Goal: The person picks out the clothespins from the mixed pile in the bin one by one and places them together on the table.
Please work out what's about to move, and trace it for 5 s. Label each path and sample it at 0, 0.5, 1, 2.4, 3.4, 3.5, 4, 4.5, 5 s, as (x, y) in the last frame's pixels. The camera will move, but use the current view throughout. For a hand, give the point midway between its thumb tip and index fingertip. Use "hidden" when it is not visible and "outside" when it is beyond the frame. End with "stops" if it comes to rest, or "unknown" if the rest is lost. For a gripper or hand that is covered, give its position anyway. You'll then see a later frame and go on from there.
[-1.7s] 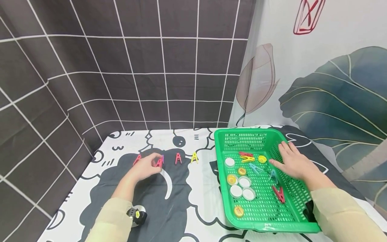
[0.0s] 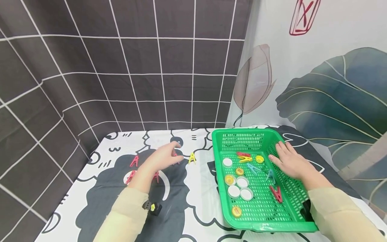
left hand: (185, 153) (225, 155) (260, 157) (281, 177) (277, 193) (277, 193) stops

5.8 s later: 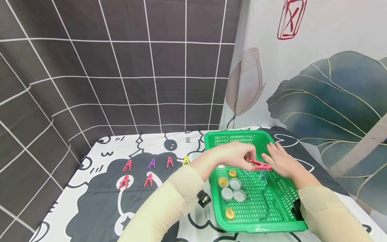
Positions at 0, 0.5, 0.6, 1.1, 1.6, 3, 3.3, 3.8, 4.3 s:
red clothespin: (261, 165) (225, 154) (218, 153) (183, 161) (169, 169) (171, 176) stops
left hand: (255, 168) (221, 157) (214, 158) (181, 166) (168, 176) (173, 176) (181, 166) (204, 148) (217, 135)

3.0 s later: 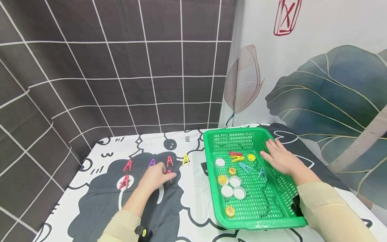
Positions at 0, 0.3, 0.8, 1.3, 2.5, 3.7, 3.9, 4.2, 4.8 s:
left hand: (172, 176) (180, 165) (202, 147) (215, 134) (247, 131) (266, 174) (266, 175) (265, 177) (266, 181)

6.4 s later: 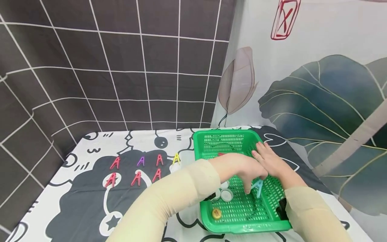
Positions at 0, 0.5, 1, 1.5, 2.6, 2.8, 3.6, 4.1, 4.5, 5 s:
light blue clothespin: (258, 187) (240, 169) (203, 161) (180, 167) (177, 174) stops
left hand: (259, 189) (242, 172) (205, 164) (182, 169) (181, 169) (189, 158) (229, 129) (237, 130) (242, 137) (238, 156)

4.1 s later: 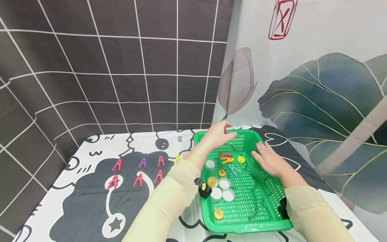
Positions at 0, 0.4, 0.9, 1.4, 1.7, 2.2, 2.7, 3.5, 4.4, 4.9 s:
left hand: (237, 130) (242, 137) (238, 156) (237, 168) (239, 173) (240, 174) (244, 173) (241, 177) (235, 182) (236, 178)

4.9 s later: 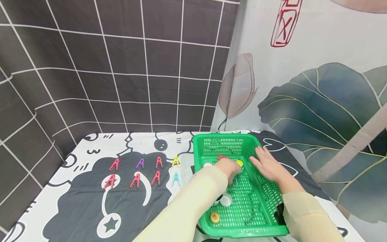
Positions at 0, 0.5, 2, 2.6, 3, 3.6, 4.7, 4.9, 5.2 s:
light blue clothespin: hidden (242, 178) (198, 158) (159, 171) (139, 181) (110, 194) (102, 200) (102, 200) hidden
left hand: (234, 181) (241, 180) (198, 162) (160, 176) (139, 184) (109, 198) (128, 179) (145, 173) (164, 165)

